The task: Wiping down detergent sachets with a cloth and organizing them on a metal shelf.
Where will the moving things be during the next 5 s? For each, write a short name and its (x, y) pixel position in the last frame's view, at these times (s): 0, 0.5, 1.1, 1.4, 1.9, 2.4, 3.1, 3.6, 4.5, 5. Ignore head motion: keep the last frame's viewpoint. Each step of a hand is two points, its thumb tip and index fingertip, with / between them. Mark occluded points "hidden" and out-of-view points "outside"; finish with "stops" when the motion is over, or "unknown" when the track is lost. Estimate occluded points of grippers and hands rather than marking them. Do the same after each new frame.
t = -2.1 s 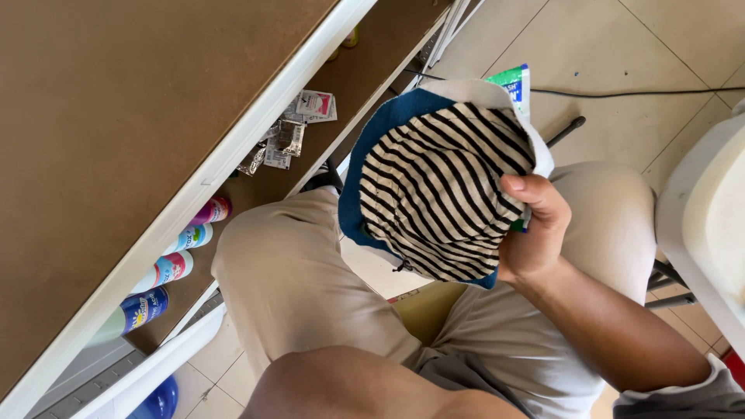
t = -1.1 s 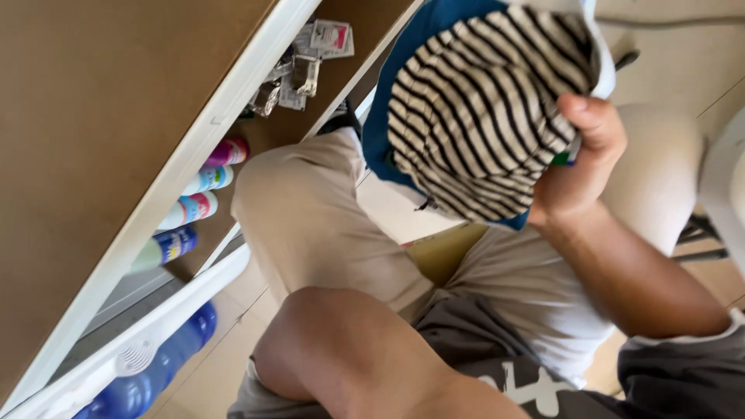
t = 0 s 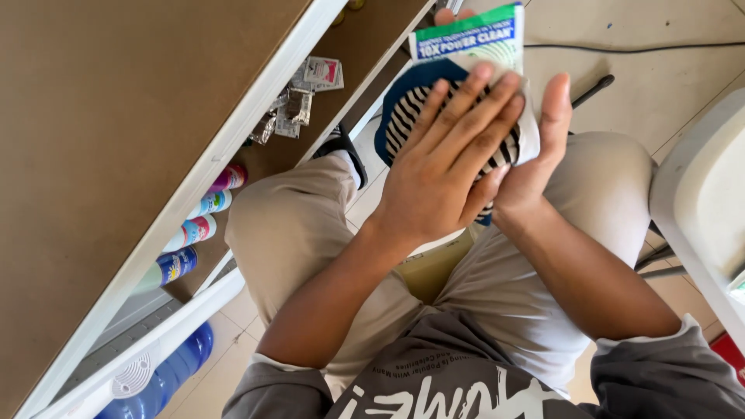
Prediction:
black-and-white striped cloth with blue edge: (459, 128) (458, 128) (421, 107) (425, 117) (385, 88) (398, 117) (364, 89) (383, 97) (416, 124) (412, 114)
white and green Ariel detergent sachet: (470, 58) (485, 52) (453, 145) (440, 181) (436, 142) (437, 149) (426, 135) (450, 122) (475, 112) (475, 112)
left hand: (504, 160)/(511, 94) (507, 161)/(517, 92) (457, 105)/(427, 52) (439, 80)/(420, 86) (356, 61)/(369, 43) (398, 76)/(399, 68) (360, 52)/(367, 58) (386, 60)/(379, 50) (465, 113)/(460, 62) (459, 109)/(457, 56)
right hand: (564, 93)/(497, 80) (558, 103)/(484, 80) (476, 134)/(413, 113) (438, 163)/(408, 102) (455, 182)/(422, 75) (447, 172)/(412, 106) (462, 183)/(408, 107) (466, 143)/(435, 105) (495, 142)/(453, 61) (551, 99)/(448, 57)

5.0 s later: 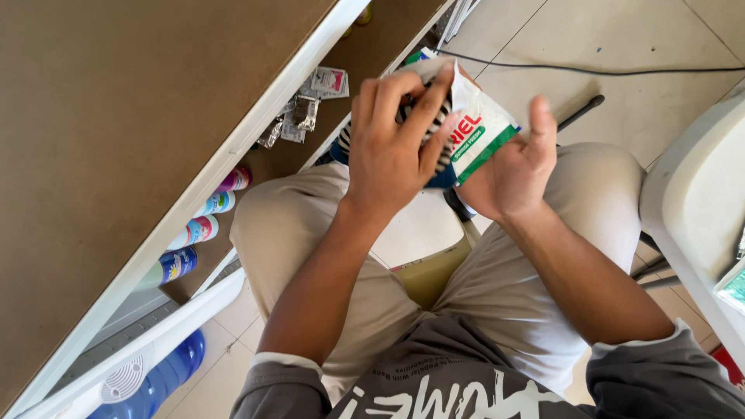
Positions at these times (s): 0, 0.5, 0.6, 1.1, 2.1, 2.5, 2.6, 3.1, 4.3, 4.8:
black-and-white striped cloth with blue edge: (410, 123) (427, 144) (421, 140) (426, 146) (442, 153) (445, 151) (444, 169) (441, 179) (451, 113) (427, 131)
white and green Ariel detergent sachet: (468, 121) (469, 113) (473, 112) (458, 112) (437, 97) (438, 93) (453, 101) (476, 92) (516, 136) (498, 149)
left hand: (453, 119)/(450, 70) (473, 145)/(481, 107) (468, 145)/(476, 117) (475, 131)/(479, 114) (484, 137)/(488, 115) (490, 131)/(491, 111) (487, 149)/(489, 130) (487, 164)/(491, 144) (490, 148)/(485, 80) (471, 155)/(447, 83)
right hand: (537, 107)/(441, 71) (488, 112)/(446, 74) (493, 106)/(446, 60) (482, 110)/(436, 71) (485, 98)/(436, 68) (484, 95)/(438, 61) (496, 93)/(454, 54) (567, 82)/(480, 36) (512, 119)/(484, 117) (492, 120)/(451, 110)

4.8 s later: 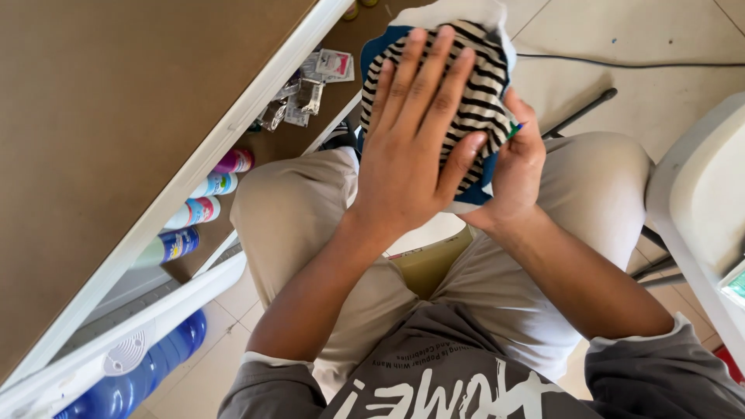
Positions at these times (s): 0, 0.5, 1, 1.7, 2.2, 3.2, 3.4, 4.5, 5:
black-and-white striped cloth with blue edge: (440, 105) (287, 217) (230, 354) (303, 241) (476, 42) (500, 79) (478, 57) (512, 77) (505, 84)
white and green Ariel detergent sachet: (513, 128) (396, 228) (347, 279) (269, 112) (353, 76) (509, 8) (537, 31) outside outside
left hand: (484, 133)/(465, 54) (358, 251)/(299, 175) (319, 371)/(243, 312) (369, 270)/(315, 199) (508, 76)/outside (528, 112)/(534, 43) (504, 80)/(500, 9) (527, 111)/(534, 29) (516, 103)/(523, 33)
right hand: (509, 97)/(467, 85) (384, 199)/(328, 190) (336, 253)/(292, 245) (402, 174)/(400, 163) (571, 44)/(501, 8) (576, 73)/(555, 66) (591, 60)/(521, 5) (599, 50)/(510, 18) (616, 41)/(522, 11)

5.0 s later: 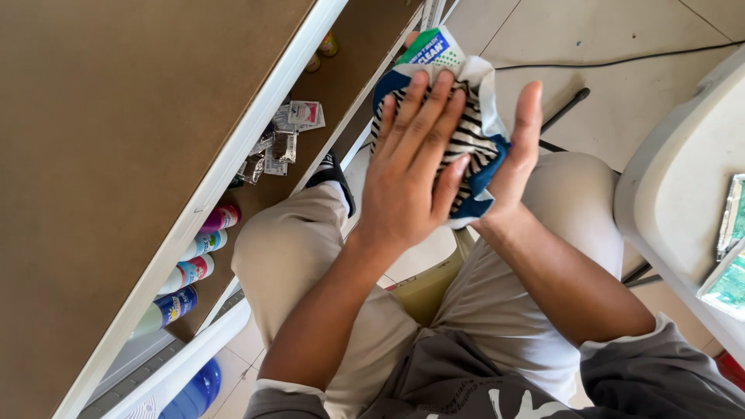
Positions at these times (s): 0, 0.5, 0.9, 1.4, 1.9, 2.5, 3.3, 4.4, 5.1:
black-and-white striped cloth with blue edge: (447, 137) (439, 132) (429, 138) (439, 144) (427, 136) (437, 133) (431, 127) (347, 125) (367, 141)
white and green Ariel detergent sachet: (433, 56) (390, 55) (392, 58) (455, 80) (418, 72) (411, 59) (478, 108) (411, 142) (402, 105)
left hand: (461, 152)/(453, 92) (464, 163)/(448, 89) (469, 168)/(462, 102) (461, 175)/(472, 143) (444, 167)/(471, 141) (464, 162)/(474, 126) (462, 153)/(424, 82) (337, 101)/(353, 101) (380, 126)/(359, 110)
right hand: (533, 94)/(447, 75) (501, 106)/(428, 81) (516, 97)/(429, 82) (568, 89)/(457, 58) (529, 91)/(409, 86) (532, 102)/(434, 86) (547, 96)/(426, 72) (413, 153)/(419, 119) (410, 147)/(448, 62)

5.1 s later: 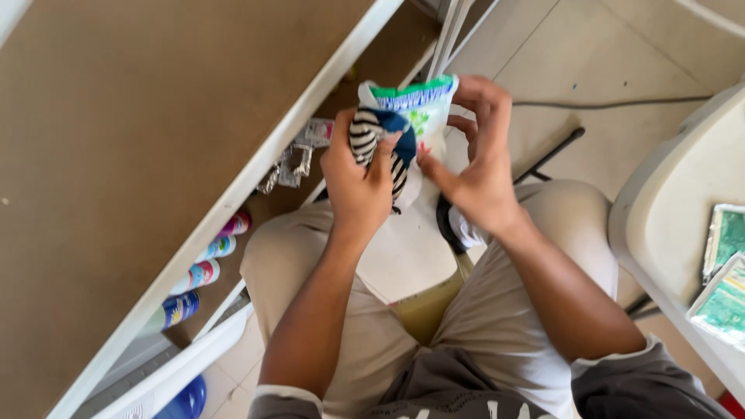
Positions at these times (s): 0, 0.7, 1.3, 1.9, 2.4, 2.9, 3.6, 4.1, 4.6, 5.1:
black-and-white striped cloth with blue edge: (384, 149) (395, 167) (441, 163) (444, 139) (437, 137) (449, 143) (465, 148) (476, 155) (485, 142) (460, 134)
white and green Ariel detergent sachet: (417, 119) (428, 180) (448, 121) (467, 154) (479, 143) (496, 143) (486, 106) (490, 93) (497, 85) (482, 160)
left hand: (396, 136)/(379, 121) (400, 156)/(396, 138) (461, 199)/(452, 136) (463, 181)/(454, 107) (460, 168)/(453, 93) (471, 185)/(467, 106) (484, 202)/(485, 126) (497, 215)/(501, 140) (501, 203)/(507, 123) (480, 186)/(487, 112)
right hand: (421, 157)/(460, 84) (418, 200)/(444, 106) (479, 135)/(441, 100) (506, 125)/(442, 119) (517, 103)/(454, 95) (513, 110)/(454, 99) (519, 102)/(466, 73) (540, 90)/(472, 80) (548, 90)/(474, 64) (526, 108)/(453, 92)

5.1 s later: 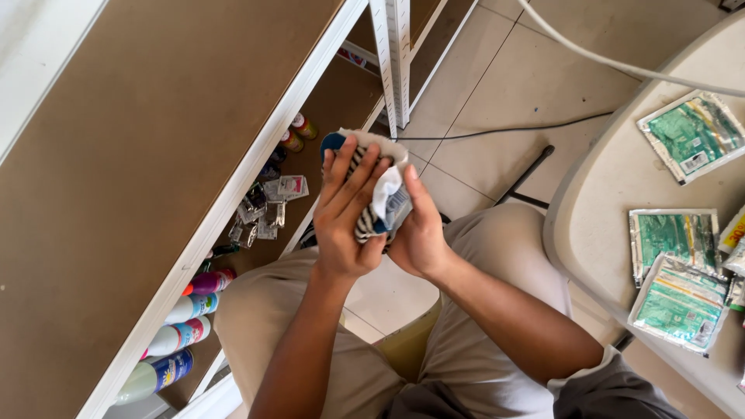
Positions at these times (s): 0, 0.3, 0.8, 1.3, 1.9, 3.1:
black-and-white striped cloth with blue edge: (365, 186) (395, 203) (380, 191) (385, 220) (341, 187) (363, 208)
white and green Ariel detergent sachet: (397, 205) (375, 144) (350, 135) (389, 160) (386, 232) (358, 154)
left hand: (387, 232)/(392, 162) (413, 266)/(433, 194) (399, 241)/(415, 179) (402, 266)/(420, 206) (362, 201)/(334, 144) (396, 249)/(379, 172)
right hand: (423, 155)/(362, 148) (455, 156)/(373, 133) (421, 170)/(372, 149) (425, 157)/(380, 125) (387, 222)/(351, 201) (410, 140)/(349, 137)

